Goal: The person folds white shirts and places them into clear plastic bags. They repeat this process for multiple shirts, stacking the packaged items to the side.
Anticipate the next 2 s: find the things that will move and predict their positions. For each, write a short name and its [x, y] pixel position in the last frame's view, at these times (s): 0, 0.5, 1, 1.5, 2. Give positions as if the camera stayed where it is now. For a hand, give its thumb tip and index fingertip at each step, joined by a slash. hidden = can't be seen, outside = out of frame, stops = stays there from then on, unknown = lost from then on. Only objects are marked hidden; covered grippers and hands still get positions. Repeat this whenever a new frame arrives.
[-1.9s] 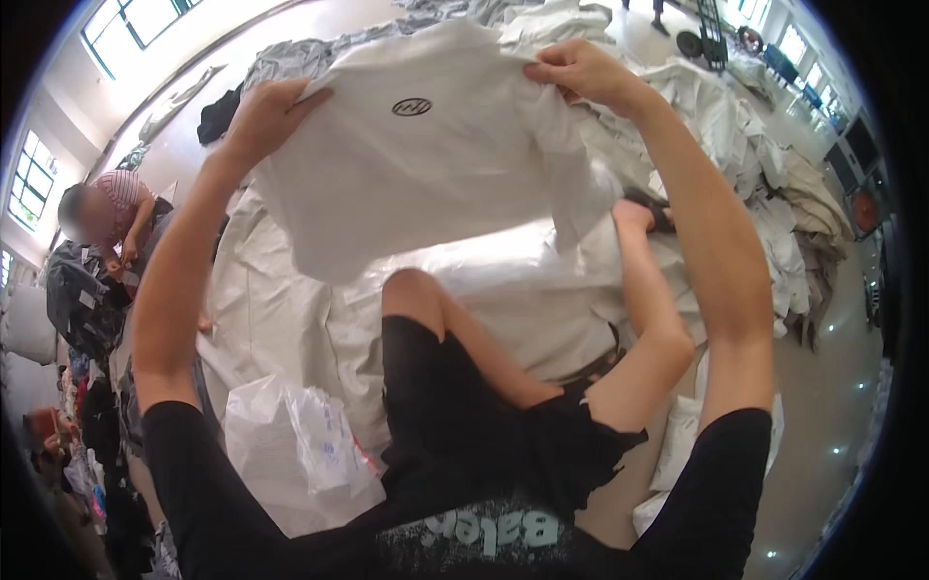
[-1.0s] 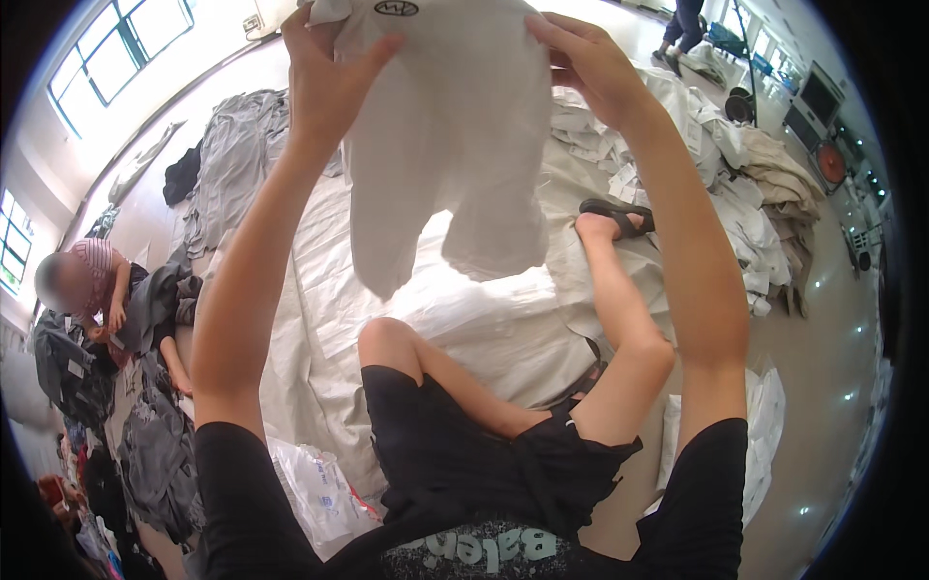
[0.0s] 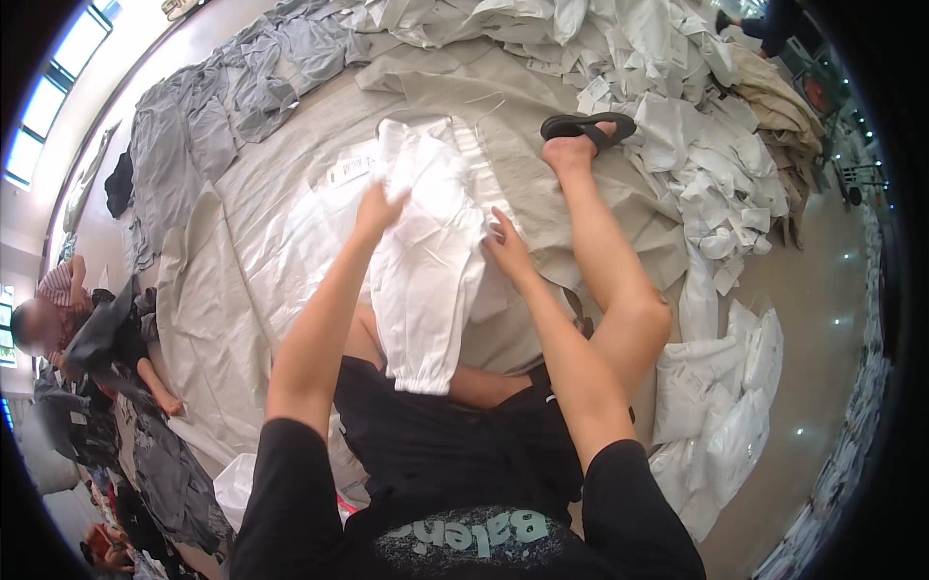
white collared shirt with oval logo: [428, 246] [435, 231] [443, 241] [427, 242] [412, 233]
left hand: [409, 192]/[385, 184] [419, 270]/[408, 270] [446, 285]/[409, 283] [389, 231]/[388, 224] [377, 183]/[381, 174]
right hand: [484, 238]/[487, 214] [444, 241]/[455, 224] [488, 280]/[483, 271] [456, 285]/[478, 254] [476, 250]/[474, 244]

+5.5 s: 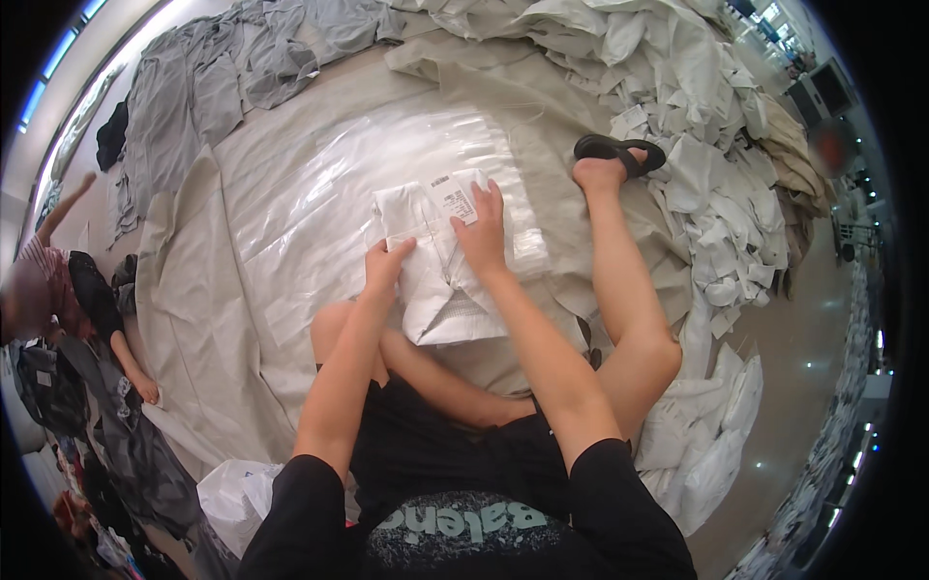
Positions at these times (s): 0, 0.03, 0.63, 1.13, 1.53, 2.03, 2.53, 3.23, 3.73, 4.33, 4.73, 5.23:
white collared shirt with oval logo: [440, 261] [443, 263] [451, 262] [459, 265] [472, 250] [490, 270] [518, 302] [455, 355] [451, 362] [467, 323] [473, 316] [485, 313]
left hand: [411, 241]/[401, 236] [413, 240]/[404, 235] [425, 241]/[407, 240] [445, 255]/[420, 239] [478, 280]/[459, 251] [456, 288]/[452, 283] [312, 298]/[314, 289] [368, 259]/[370, 255] [378, 247]/[386, 242] [411, 285]/[412, 272] [421, 277]/[437, 266] [421, 280]/[430, 271]
right hand: [450, 218]/[462, 189] [452, 220]/[465, 191] [481, 233]/[511, 218] [481, 250]/[510, 225] [457, 255]/[494, 223] [481, 257]/[498, 233] [503, 283]/[505, 255] [454, 382]/[432, 318] [466, 390]/[442, 340] [463, 327]/[486, 282] [466, 311]/[499, 275] [483, 296]/[512, 289]

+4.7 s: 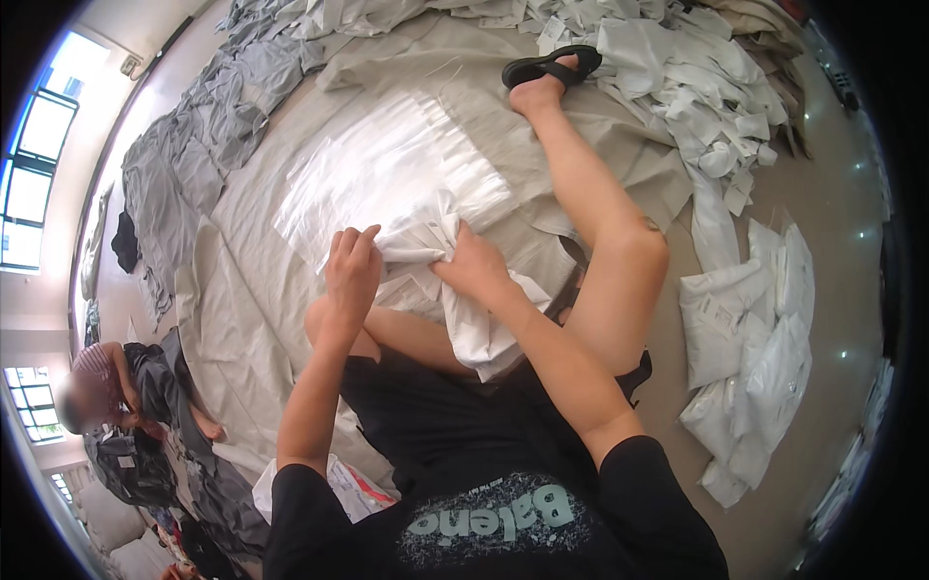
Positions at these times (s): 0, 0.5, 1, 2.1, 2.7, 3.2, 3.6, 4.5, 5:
white collared shirt with oval logo: [443, 268] [457, 262] [440, 255] [434, 246] [434, 218] [442, 205] [437, 217] [455, 211] [405, 182]
clear plastic bag: [399, 181] [399, 181] [399, 181] [416, 183] [427, 213] [451, 205] [448, 217] [462, 210] [423, 172]
left hand: [376, 248]/[385, 233] [382, 252]/[383, 241] [437, 236]/[438, 234] [413, 275]/[415, 273] [434, 319]/[424, 314] [419, 279]/[410, 262] [440, 287]/[421, 275] [443, 292]/[438, 279] [322, 193]/[320, 184]
right hand: [438, 267]/[464, 224] [451, 248]/[484, 234] [431, 243]/[458, 218] [430, 219]/[431, 214] [420, 194]/[477, 170] [436, 221]/[439, 184] [441, 225]/[460, 181] [530, 232]/[527, 218] [491, 145]/[493, 134]

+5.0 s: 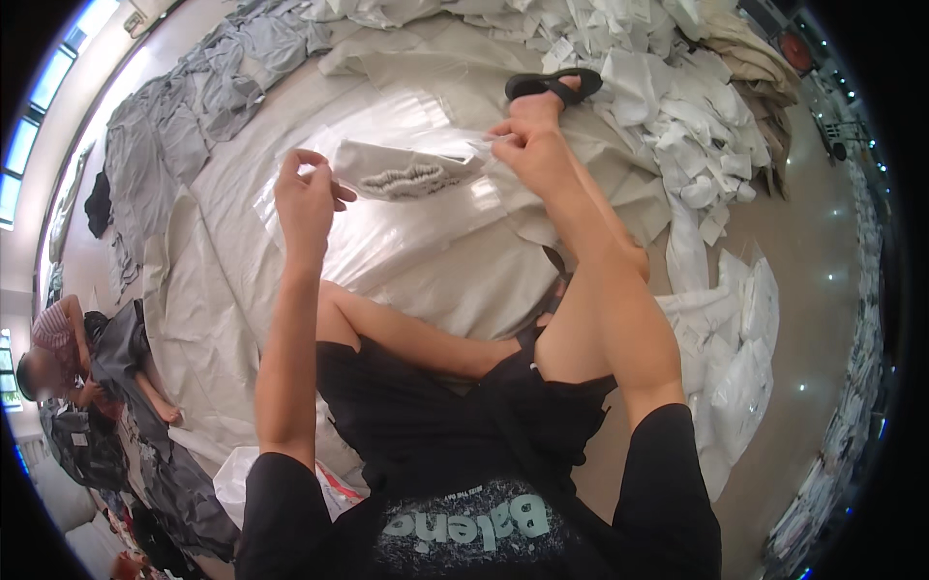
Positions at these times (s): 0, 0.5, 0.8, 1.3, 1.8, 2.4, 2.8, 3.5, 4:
white collared shirt with oval logo: [406, 174] [407, 242] [394, 258] [424, 271] [413, 256] [424, 249] [423, 249] [430, 248] [415, 233]
clear plastic bag: [406, 171] [410, 239] [391, 255] [423, 267] [413, 252] [425, 243] [423, 243] [433, 239] [416, 226]
left hand: [322, 174]/[322, 164] [305, 207]/[310, 204] [293, 226]/[294, 224] [370, 293]/[357, 236] [355, 261]/[360, 229] [425, 225]/[420, 196] [480, 198]/[481, 188] [393, 200]/[388, 200] [344, 196]/[341, 196]
right hand: [493, 151]/[495, 141] [537, 168]/[540, 172] [455, 252]/[456, 221] [450, 254]/[449, 221] [471, 237]/[473, 217] [505, 203]/[511, 179] [510, 202]/[527, 181] [503, 191]/[524, 191] [508, 179]/[527, 179]

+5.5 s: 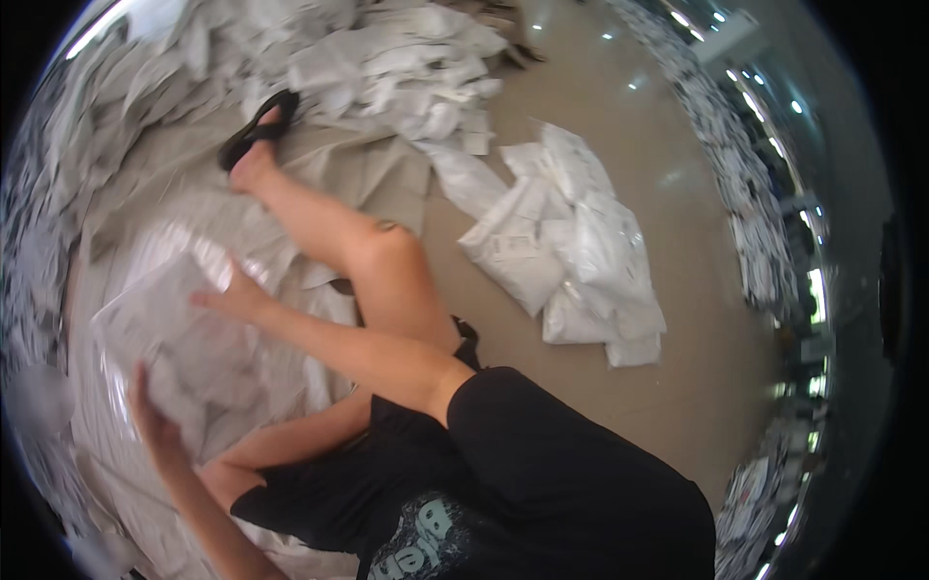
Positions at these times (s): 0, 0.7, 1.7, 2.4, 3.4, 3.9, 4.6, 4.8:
white collared shirt with oval logo: [186, 348] [589, 202] [488, 203] stops
clear plastic bag: [186, 348] [589, 202] [488, 203] stops
white collared shirt with oval logo: hidden hidden hidden [154, 436] [81, 422] [125, 413] [51, 418] [77, 441]
left hand: [146, 373]/[147, 357] [225, 361]/[200, 339] [250, 349]/[228, 319] [133, 417]/[107, 391] unknown
right hand: [194, 301]/[217, 263] [575, 233]/[566, 228] [255, 0]/[247, 11] [106, 383]/[81, 377] [67, 423]/[58, 347] [73, 322]/[74, 326] unknown

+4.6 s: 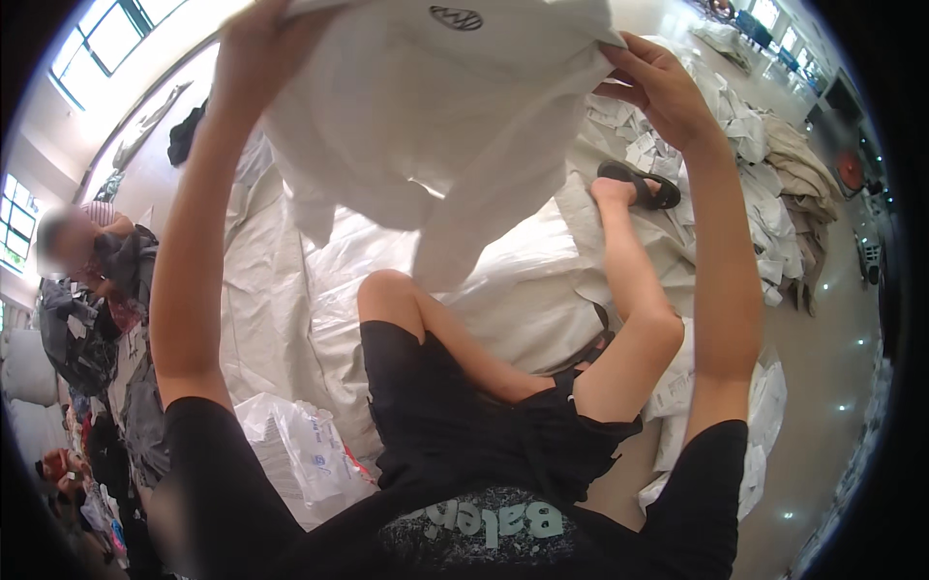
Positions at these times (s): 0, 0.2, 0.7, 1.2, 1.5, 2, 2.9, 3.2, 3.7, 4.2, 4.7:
white collared shirt with oval logo: [433, 116] [414, 148] [418, 184] [447, 220] [448, 217] [450, 229] [464, 211] [490, 216] [492, 227] [493, 221] [503, 221]
left hand: [324, 12]/[315, 1] [293, 54]/[288, 47] [333, 16]/[328, 2] [374, 267]/[360, 250] [355, 274]/[353, 262] [295, 245]/[308, 255] [394, 256]/[402, 234] [454, 268]/[464, 248] [443, 188]/[438, 167] [444, 193]/[445, 171] [459, 244]/[467, 215]
right hand: [614, 29]/[591, 50] [586, 47]/[578, 54] [573, 15]/[570, 24] [510, 266]/[525, 235] [620, 194]/[614, 185] [412, 227]/[408, 204] [504, 197]/[531, 206] [545, 171]/[557, 162] [534, 210]/[563, 193] [451, 283]/[432, 268] [622, 237]/[626, 213]

